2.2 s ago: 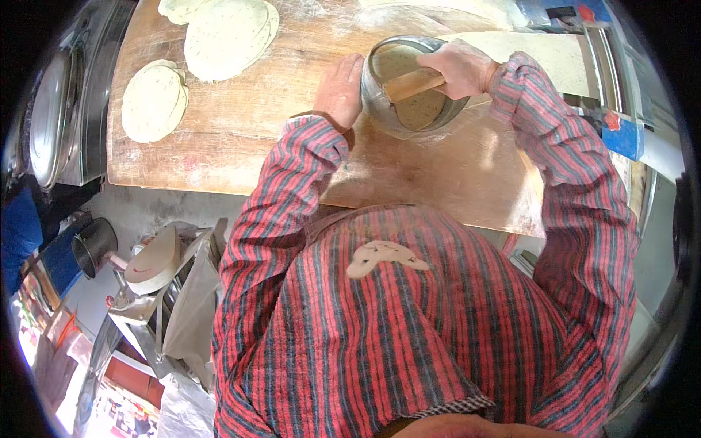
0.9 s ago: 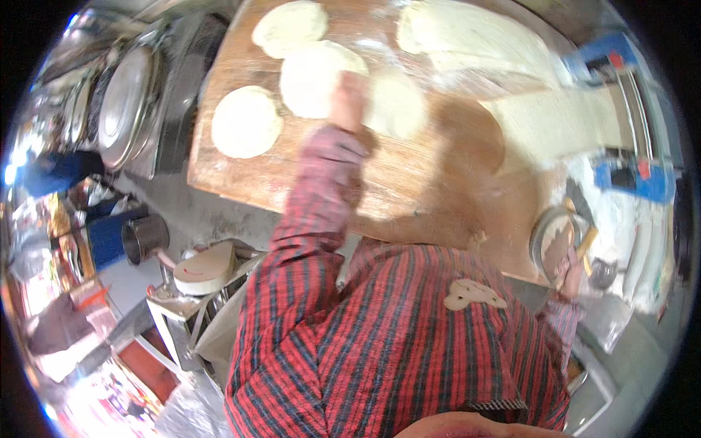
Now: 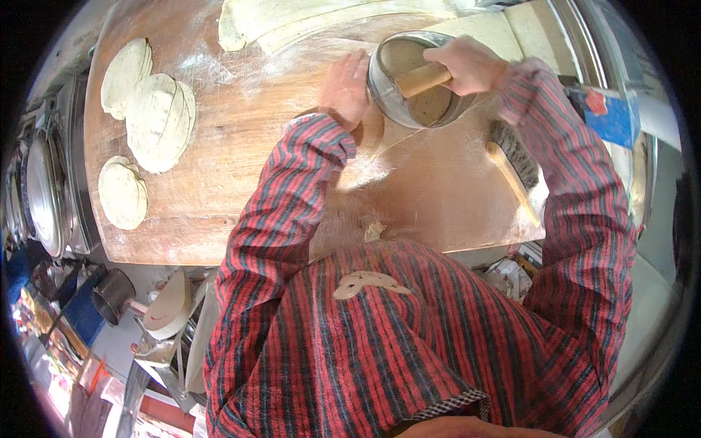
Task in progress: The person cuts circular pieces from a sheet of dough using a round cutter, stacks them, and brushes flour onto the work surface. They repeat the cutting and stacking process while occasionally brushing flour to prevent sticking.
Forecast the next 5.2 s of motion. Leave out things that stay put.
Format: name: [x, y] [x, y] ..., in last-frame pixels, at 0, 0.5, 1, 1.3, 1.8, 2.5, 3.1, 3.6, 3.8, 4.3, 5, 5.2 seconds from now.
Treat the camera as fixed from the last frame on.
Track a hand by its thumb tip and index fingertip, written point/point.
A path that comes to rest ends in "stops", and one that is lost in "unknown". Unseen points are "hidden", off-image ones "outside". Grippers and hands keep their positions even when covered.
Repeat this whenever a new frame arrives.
round metal cutter with wooden handle: [418, 80] [385, 77] [529, 59] [507, 37] [487, 32] [520, 187] [517, 183] [517, 183] [517, 183] [517, 183] [556, 169] [558, 171]
round dough piece: hidden [354, 80] [311, 109] [311, 109] [311, 109] [311, 109] [248, 152] [236, 157] [242, 151] [196, 192] hidden hidden
round dough piece: hidden hidden hidden hidden [464, 43] [430, 52] [434, 47] [285, 52] [250, 138] [196, 184] [194, 191] [194, 191]
bunch of dough scraps: hidden hidden [428, 189] [428, 189] [428, 189] [428, 189] [428, 189] [428, 189] [428, 189] [453, 170] [462, 184] [462, 184]
left hand: [363, 79]/[367, 58] [415, 174]/[413, 164] [412, 90]/[415, 74] [437, 41]/[438, 30] [454, 122]/[458, 109] [282, 105]/[270, 106] [231, 161]/[236, 155] [187, 170]/[228, 153] [219, 153]/[231, 145] [159, 185]/[146, 180] [463, 179]/[461, 136] [462, 60]/[453, 31]
right hand: [446, 79]/[438, 64] [355, 66]/[362, 79] [512, 70]/[504, 52] [496, 55]/[491, 41] [483, 23]/[487, 38] [529, 100]/[543, 90] [460, 54]/[465, 58] [299, 101]/[291, 80] [281, 210]/[267, 194] [458, 196]/[474, 170] [567, 179]/[579, 174] [500, 123]/[516, 103]

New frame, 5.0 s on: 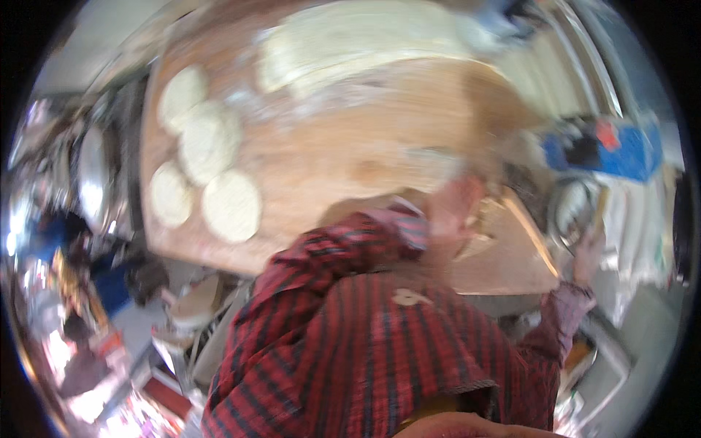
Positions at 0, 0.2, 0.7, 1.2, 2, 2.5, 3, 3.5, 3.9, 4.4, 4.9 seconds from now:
round metal cutter with wooden handle: [577, 214] [578, 215] [578, 215] [578, 215] [578, 215] [579, 214] [363, 208] [333, 194] [294, 211] [413, 139] [361, 137]
long speckled dough sheet: [542, 71] [542, 71] [542, 77] [445, 112] [333, 232] stops
left hand: [476, 222]/[476, 179] [481, 100]/[471, 70] [493, 68]/[488, 67] [380, 137]/[387, 126] [353, 232]/[346, 200] [345, 246]/[343, 236] [297, 211]/[298, 201] [312, 192]/[309, 182] [379, 212]/[380, 197] [374, 134]/[377, 116] [440, 214]/[438, 205]
right hand: [589, 224]/[603, 218] [516, 165]/[533, 143] [527, 107]/[533, 96] [428, 189]/[424, 183] [444, 224]/[454, 199] [586, 210]/[599, 206] [400, 203]/[389, 186] [349, 189]/[359, 181] [323, 220]/[334, 222] [435, 140]/[426, 125] [336, 122]/[342, 133]

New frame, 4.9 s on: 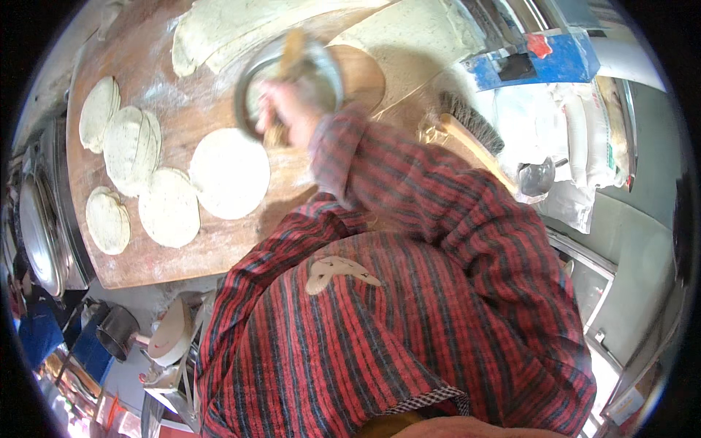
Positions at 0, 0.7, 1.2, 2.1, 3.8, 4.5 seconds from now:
round metal cutter with wooden handle: [289, 90] [409, 45] [367, 45] [486, 126] [490, 116] [490, 116]
long speckled dough sheet: [411, 46] [411, 46] [411, 46] [411, 46] [411, 46] [447, 26]
round dough piece: [229, 173] [229, 173] [229, 173] [286, 153] [186, 191] hidden
round dough piece: [279, 96] [266, 99] [266, 99] [266, 99] [186, 195] hidden
round dough piece: hidden hidden [348, 40] [322, 70] [193, 91] [170, 208]
left hand: [385, 157]/[380, 148] [364, 40]/[361, 26] [430, 135]/[431, 115] [296, 118]/[277, 103] [149, 225]/[159, 222] [361, 99]/[357, 74]
right hand: [260, 83]/[269, 92] [425, 41]/[418, 29] [369, 14]/[371, 31] [498, 113]/[494, 116] [223, 122]/[219, 101] [425, 73]/[436, 55]

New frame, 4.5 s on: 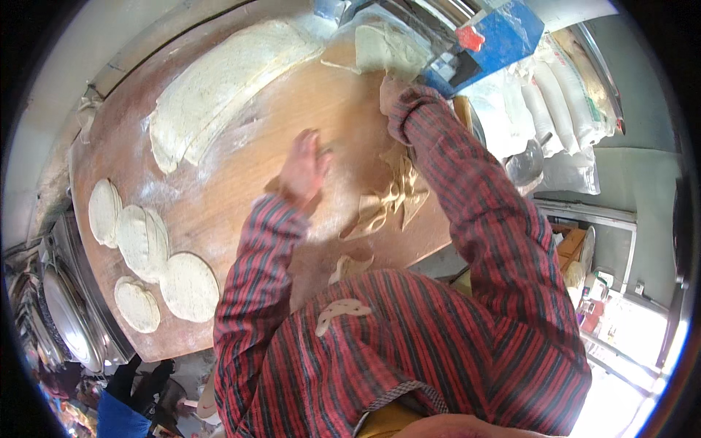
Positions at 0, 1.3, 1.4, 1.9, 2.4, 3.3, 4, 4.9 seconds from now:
round metal cutter with wooden handle: [464, 118] [464, 118] [464, 118] [464, 118] [464, 118] [454, 136] [282, 182] [332, 162]
long speckled dough sheet: [383, 53] [262, 212] [261, 206] [289, 174] [299, 181] [306, 157] stops
left hand: [328, 153]/[317, 131] [310, 246]/[305, 233] [308, 246]/[303, 234] [301, 245]/[301, 237] [264, 222]/[246, 213] [314, 249]/[297, 220] [239, 223]/[229, 208] [277, 246]/[264, 234]
right hand: [385, 101]/[390, 80] [301, 195]/[295, 179] [299, 185]/[294, 173] [352, 94]/[342, 98] [322, 113]/[328, 97] [466, 135]/[481, 115] [291, 175]/[283, 162] [337, 155]/[347, 166]

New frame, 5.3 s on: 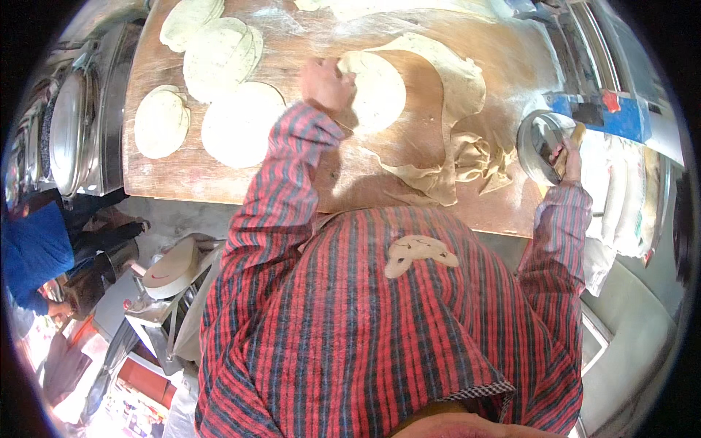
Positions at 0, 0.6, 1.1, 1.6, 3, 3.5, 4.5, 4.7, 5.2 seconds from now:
long speckled dough sheet: [455, 82] [438, 62] [409, 153] [476, 118] stops
round dough piece: [370, 92] [245, 123] [239, 127] stops
rectangular folded dough sheet: [400, 5] [400, 5] [400, 5] [400, 5] outside outside [375, 129] [407, 123] [394, 128]
bunch of dough scraps: [480, 161] [482, 161] [483, 160] [498, 135] [493, 157] stops
left hand: [353, 73]/[336, 66] [212, 134]/[188, 134] [382, 191]/[373, 124] [367, 92]/[351, 63] [342, 90]/[325, 68] [345, 85]/[328, 67] [329, 135]/[328, 134] [329, 113]/[330, 121] [286, 138]/[287, 138]
right hand: [564, 134]/[561, 136] [437, 73]/[448, 57] [466, 190]/[501, 167] [462, 168]/[473, 143] outside outside [388, 153]/[387, 132] [480, 105]/[482, 103] [413, 124]/[430, 96]

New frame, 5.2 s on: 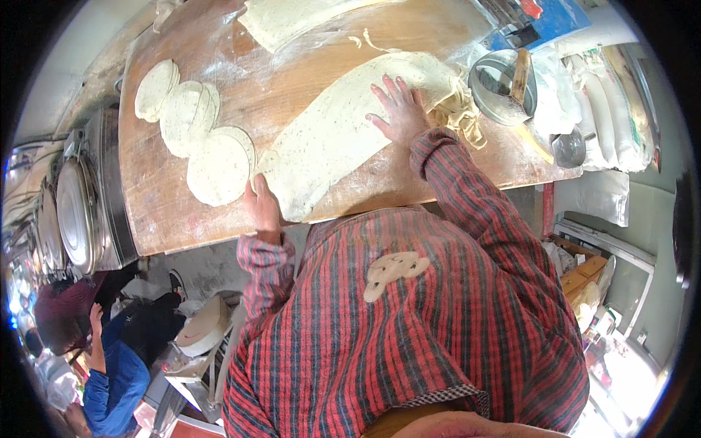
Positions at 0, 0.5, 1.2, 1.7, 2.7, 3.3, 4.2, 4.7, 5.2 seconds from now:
rectangular folded dough sheet: [350, 126] [349, 125] [347, 128] [343, 134] [353, 118] [347, 121] [306, 21] [304, 26] [304, 26]
left hand: [261, 167]/[264, 169] [292, 187]/[282, 181] [283, 177]/[286, 168] [294, 169]/[291, 159] [301, 165]/[290, 167] [296, 164]/[289, 170] [247, 76]/[236, 73] [371, 122]/[354, 104] [385, 117]/[363, 101]
right hand: [370, 118]/[375, 88] [440, 75]/[446, 66] [410, 71]/[414, 62] [388, 109]/[396, 95] [402, 77]/[402, 75] [388, 91]/[396, 78] outside [597, 31]/[588, 29] [553, 14]/[550, 18]

